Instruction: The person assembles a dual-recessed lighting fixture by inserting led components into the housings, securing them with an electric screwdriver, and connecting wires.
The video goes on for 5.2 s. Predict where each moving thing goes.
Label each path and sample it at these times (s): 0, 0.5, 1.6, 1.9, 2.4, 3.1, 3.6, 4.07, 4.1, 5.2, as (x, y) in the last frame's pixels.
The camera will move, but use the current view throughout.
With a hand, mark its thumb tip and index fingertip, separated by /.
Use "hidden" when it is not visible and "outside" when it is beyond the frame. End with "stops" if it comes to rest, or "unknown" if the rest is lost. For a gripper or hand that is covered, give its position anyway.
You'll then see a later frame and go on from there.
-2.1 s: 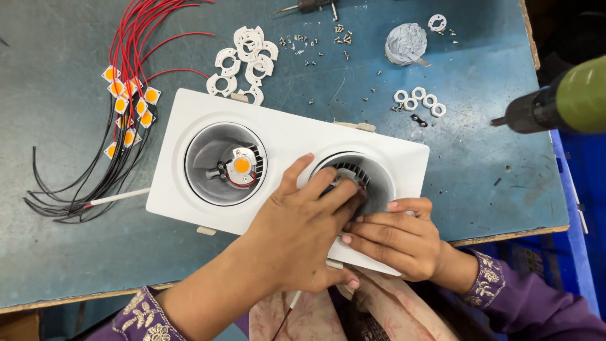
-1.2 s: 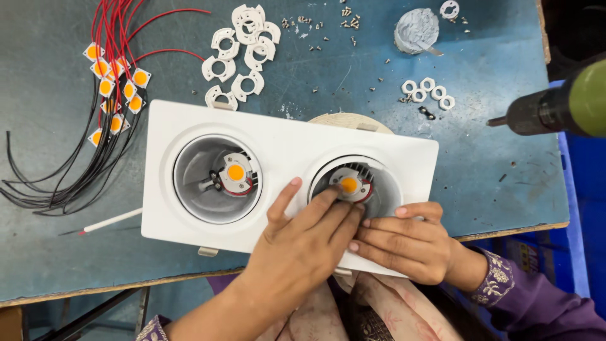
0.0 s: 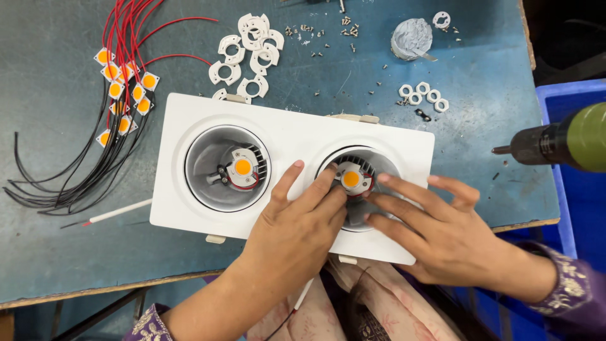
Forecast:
white dual recessed light fixture: (292, 178) (292, 183) (299, 186) (306, 187) (310, 168) (311, 163) (305, 176) (291, 177) (290, 178) (285, 178)
white sleeved wire lead: (303, 295) (303, 295) hidden hidden (325, 271) (309, 269) (314, 267) (307, 285) (306, 285) outside
left hand: (327, 221)/(333, 210) (333, 227)/(340, 214) (334, 237)/(344, 206) (342, 281)/(342, 244) (325, 270)/(332, 264) (317, 267)/(303, 268) (316, 261)/(324, 259) (319, 261)/(325, 261) (319, 260)/(325, 260) (337, 275)/(348, 198)
right hand: (389, 245)/(371, 220) (402, 234)/(380, 222) (402, 235)/(374, 218) (418, 242)/(383, 217) (408, 218)/(381, 206) (409, 212)/(379, 201) (400, 229)/(374, 219) (390, 236)/(373, 226) (389, 236)/(373, 226) (387, 234)/(365, 221)

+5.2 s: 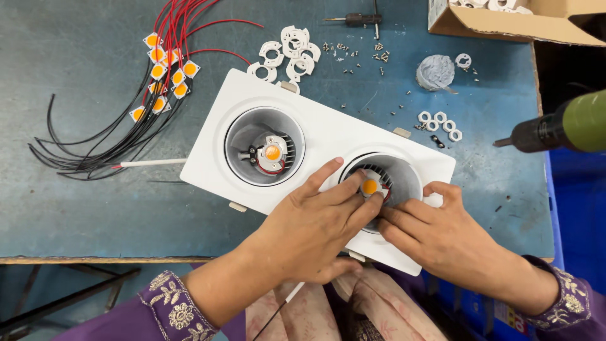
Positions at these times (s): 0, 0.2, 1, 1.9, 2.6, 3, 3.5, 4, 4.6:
white dual recessed light fixture: (316, 170) (316, 167) (327, 172) (333, 166) (315, 172) (326, 173) (335, 181) stops
small black cable clamp: (437, 141) (437, 141) (437, 141) (437, 141) (437, 141) (437, 141) (473, 169) (397, 184) (394, 190)
left hand: (352, 270)/(373, 195) (344, 240)/(375, 197) (344, 229)/(356, 207) (371, 215)/(372, 210) (362, 246)/(372, 208) (373, 207)/(374, 176) (371, 203)/(374, 178) (380, 205)/(379, 179) (386, 204)/(385, 192)
right hand: (402, 238)/(383, 222) (404, 238)/(385, 222) (405, 240)/(389, 224) (412, 231)/(396, 215) (437, 225)/(418, 205) (448, 155)/(449, 145) (470, 173)/(467, 164) (412, 189)/(400, 178) (401, 191)/(396, 178)

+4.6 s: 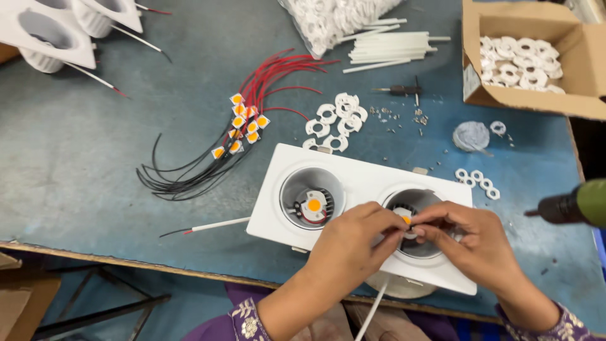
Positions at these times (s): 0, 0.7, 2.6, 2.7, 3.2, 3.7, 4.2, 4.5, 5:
white dual recessed light fixture: (361, 216) (361, 216) (365, 210) (364, 202) (363, 195) stops
green electric screwdriver: (580, 206) hidden (577, 228) (576, 235) (550, 243) (537, 227) (523, 217) (521, 207) (511, 207)
left hand: (401, 237)/(401, 227) (411, 223)/(413, 210) (424, 233)/(421, 226) (421, 232)/(417, 224) (416, 224)/(411, 229) (409, 225)/(406, 233) (410, 227)/(408, 235) (413, 227)/(411, 237) (416, 225)/(417, 234)
right hand: (419, 232)/(415, 220) (433, 212)/(444, 202) outside (602, 251)/outside (570, 273)/outside (589, 265)/(600, 263) (583, 227)/(573, 237) (568, 190)/(550, 230) (551, 200)/(526, 235)

